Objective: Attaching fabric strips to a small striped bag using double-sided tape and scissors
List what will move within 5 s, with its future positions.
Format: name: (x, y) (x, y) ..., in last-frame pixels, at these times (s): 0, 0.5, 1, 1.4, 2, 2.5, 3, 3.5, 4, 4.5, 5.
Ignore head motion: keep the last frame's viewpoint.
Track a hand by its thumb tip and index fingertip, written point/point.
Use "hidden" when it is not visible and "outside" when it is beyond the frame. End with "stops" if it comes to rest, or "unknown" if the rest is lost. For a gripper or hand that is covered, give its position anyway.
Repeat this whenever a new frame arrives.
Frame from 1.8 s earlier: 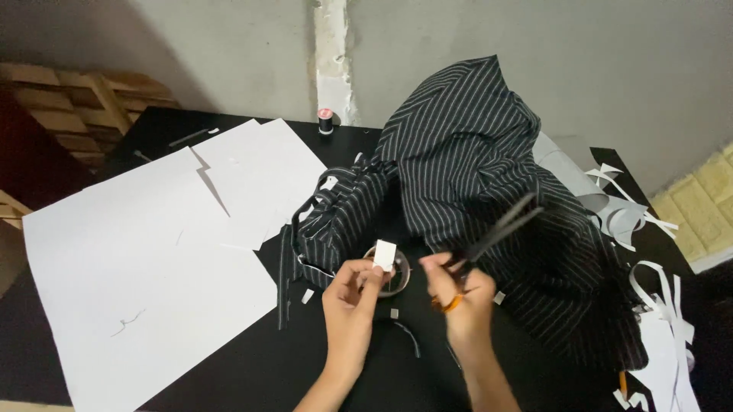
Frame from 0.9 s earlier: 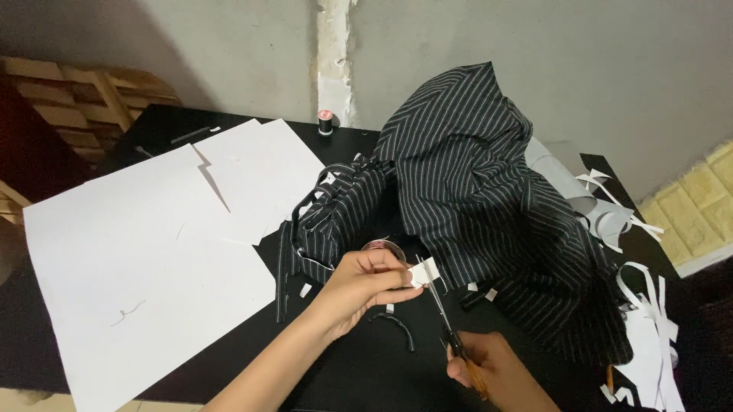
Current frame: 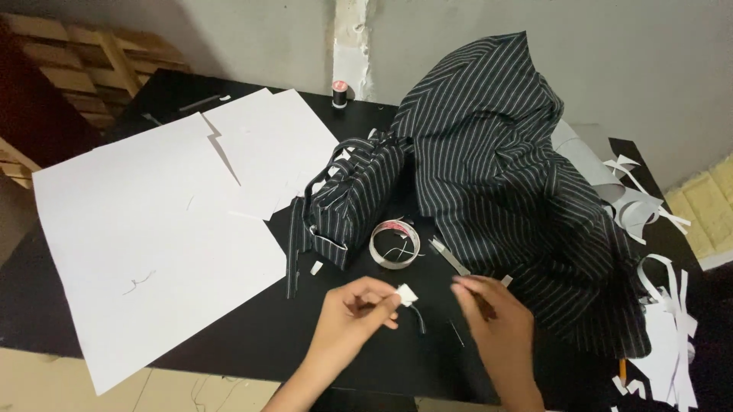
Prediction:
short striped fabric strip: (418, 317) (418, 317) (418, 317) (401, 307) (448, 320) (424, 339) (430, 342) (450, 312) (439, 309) (443, 299) (411, 294)
white piece of double-sided tape: (405, 295) (417, 307) (416, 320) (415, 330) (485, 263) (500, 271) (527, 309) (496, 260) (502, 250) (489, 248) (460, 287)
left hand: (398, 299)/(402, 297) (409, 315)/(410, 309) (385, 292)/(381, 293) (411, 313)/(371, 311) (448, 325)/(452, 320) (448, 314)/(454, 319) (445, 309)/(456, 320) (454, 316)/(461, 321) (446, 296)/(458, 297) (449, 303)/(458, 294) (447, 291)/(446, 287)
right hand: (457, 294)/(456, 283) (418, 318)/(414, 314) (482, 287)/(481, 297) (416, 317)/(414, 331) (476, 309)/(493, 266) (459, 310)/(506, 276) (465, 326)/(462, 321) (461, 313)/(502, 259) (479, 292)/(491, 282) (461, 297)/(500, 247) (467, 296)/(464, 284)

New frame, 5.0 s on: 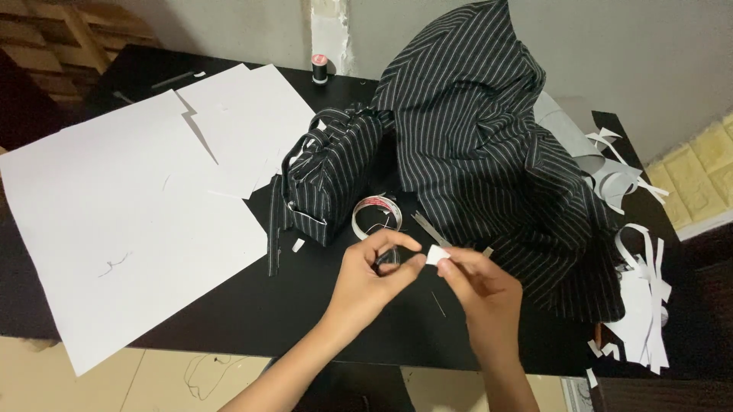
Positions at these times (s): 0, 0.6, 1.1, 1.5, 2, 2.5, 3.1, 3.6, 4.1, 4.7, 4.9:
scissors with black and orange handles: (442, 241) (451, 248) (452, 286) (482, 299) (493, 289) (495, 293) (423, 291) (425, 289) (455, 267) (464, 244) (464, 244)
short striped fabric strip: (387, 263) (363, 256) (393, 254) (376, 250) (374, 264) (367, 253) (353, 263) (358, 264) (362, 266) (383, 267) (373, 275)
white piece of double-sided tape: (436, 255) (396, 235) (392, 216) (390, 202) (396, 217) (390, 200) (400, 222) (407, 228) (415, 231) (458, 243) (473, 247)
left hand: (423, 258)/(421, 255) (389, 247)/(391, 242) (412, 254)/(417, 225) (355, 242)/(382, 207) (361, 247)/(390, 224) (361, 248)/(384, 209) (388, 228)/(392, 230) (397, 233)/(398, 234) (402, 239)/(412, 235) (406, 270)/(425, 269) (387, 257)/(415, 240)
right hand: (443, 264)/(440, 252) (469, 282)/(480, 264) (475, 324)/(482, 307) (489, 330)/(510, 317) (496, 318)/(504, 308) (484, 320)/(465, 308) (405, 317)/(416, 323) (413, 313)/(410, 326) (443, 289)/(465, 290) (431, 268)/(432, 264) (476, 257)/(475, 253)

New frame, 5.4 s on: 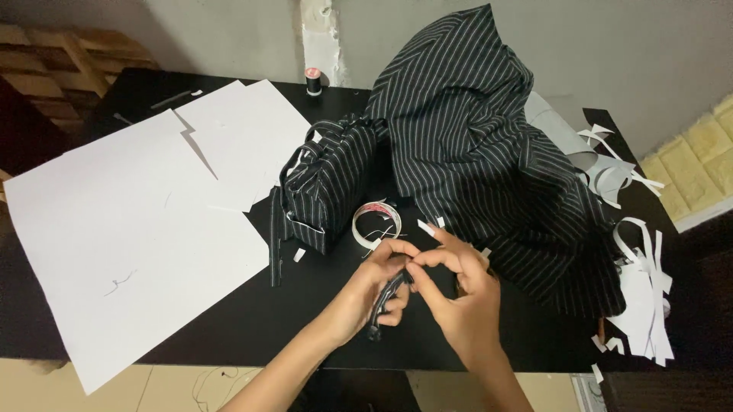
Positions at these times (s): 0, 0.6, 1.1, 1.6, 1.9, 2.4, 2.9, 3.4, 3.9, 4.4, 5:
short striped fabric strip: (384, 300) (400, 267) (404, 259) (416, 264) (416, 269) (417, 279) (410, 319) (406, 310) (401, 300) (397, 291) (402, 301)
white piece of double-sided tape: (426, 228) (422, 236) (420, 257) (428, 262) (428, 270) (428, 277) (430, 273) (440, 272) (438, 264) (440, 300) (440, 302)
left hand: (401, 271)/(416, 258) (402, 268)/(415, 276) (407, 260)/(421, 261) (413, 269)/(425, 250) (419, 281)/(416, 280) (409, 279)/(419, 273) (422, 278)/(424, 273) (422, 278)/(426, 270) (419, 291)/(429, 274) (433, 299)/(423, 281) (435, 305)/(431, 291)
right hand: (412, 270)/(429, 229) (420, 265)/(424, 240) (426, 261)/(413, 256) (427, 267)/(419, 265) (423, 279)/(418, 283) (453, 274)/(441, 259) (443, 280)/(437, 270) (447, 276)/(449, 271) (440, 280)/(440, 271) (441, 302)/(442, 299) (445, 305)/(451, 305)

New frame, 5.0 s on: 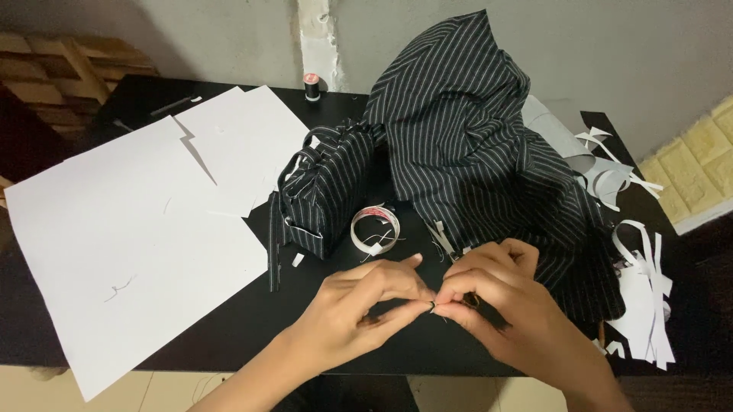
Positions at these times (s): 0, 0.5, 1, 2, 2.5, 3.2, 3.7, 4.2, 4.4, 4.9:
short striped fabric strip: (395, 306) (395, 319) (416, 285) (407, 286) (406, 286) (408, 287) (409, 288) (428, 301) (407, 296) (431, 308)
white piece of double-sided tape: (433, 307) (436, 316) (426, 282) (436, 301) hidden hidden hidden hidden hidden hidden
left hand: (427, 310)/(423, 295) (430, 316)/(422, 311) (410, 296)/(407, 281) (416, 320)/(425, 313) (410, 326)/(427, 310) (425, 303)/(418, 294) (405, 329)/(433, 312) (422, 291)/(427, 288) (399, 258)/(398, 250) (371, 278)/(389, 258)
right hand: (439, 309)/(445, 309) (441, 324)/(450, 322) (478, 315)/(486, 317) (469, 298)/(444, 285) (439, 298)/(439, 301) (432, 347)/(438, 275) (454, 314)/(445, 311) (447, 294)/(441, 298) (440, 279)/(427, 255) (430, 273)/(428, 270)

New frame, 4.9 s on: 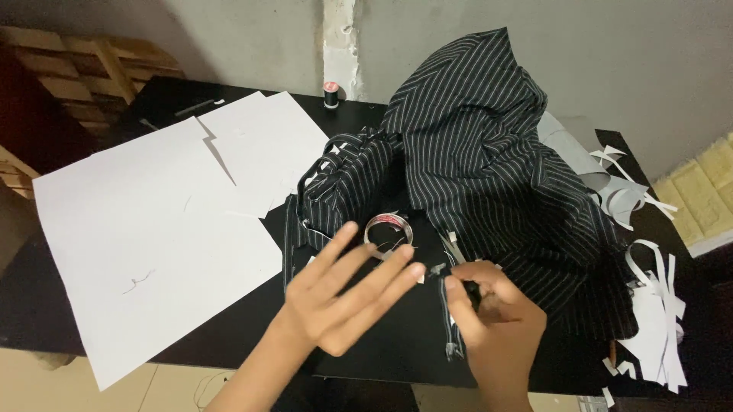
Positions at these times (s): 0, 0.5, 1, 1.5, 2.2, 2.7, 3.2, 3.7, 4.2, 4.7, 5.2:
short striped fabric strip: (450, 315) (437, 315) (438, 276) (328, 263) (327, 268) (302, 257) (280, 254) (266, 262) (275, 257) (334, 253) (368, 261)
small white tape offcut: (452, 236) (452, 236) (452, 236) (452, 236) (452, 236) (452, 236) (452, 236) (452, 236) (450, 236) (429, 248) (392, 268)
left hand: (400, 281)/(418, 263) (431, 283)/(439, 270) (429, 276)/(434, 264) (331, 267)/(336, 265) (325, 272)/(329, 270) (301, 262)/(305, 258) (280, 254)/(289, 254) (264, 254)/(272, 251) (272, 253)/(278, 253) (328, 258)/(338, 250) (367, 263)/(376, 267)
right hand: (450, 280)/(449, 278) (441, 285)/(440, 280) (440, 282)/(447, 273) (434, 272)/(429, 264) (400, 271)/(403, 273) (468, 253)/(463, 243) (414, 308)/(409, 299) (433, 297)/(419, 276) (454, 237)/(461, 242) (451, 228)/(454, 228) (397, 280)/(398, 269)

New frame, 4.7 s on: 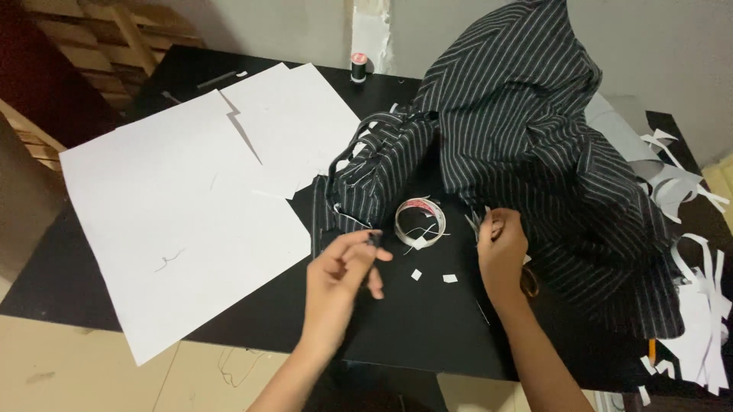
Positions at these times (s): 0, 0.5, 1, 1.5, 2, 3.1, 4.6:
short striped fabric strip: (373, 243) (414, 255) (433, 266) (438, 261) (448, 274) (453, 252) (376, 120)
small white tape offcut: (469, 237) (440, 264) (495, 247) (469, 221) (495, 203) (526, 231) hidden
left hand: (369, 248)/(377, 240) (413, 257)/(422, 261) (431, 267)/(444, 257) (429, 262)/(443, 257) (440, 279)/(449, 245) (434, 277)/(448, 259) (389, 90)/(381, 107)
right hand: (489, 215)/(491, 216) (446, 275)/(447, 264) (449, 289)/(446, 264) (481, 271)/(457, 244) (456, 269)/(490, 214) (457, 260)/(517, 239) (397, 115)/(397, 29)

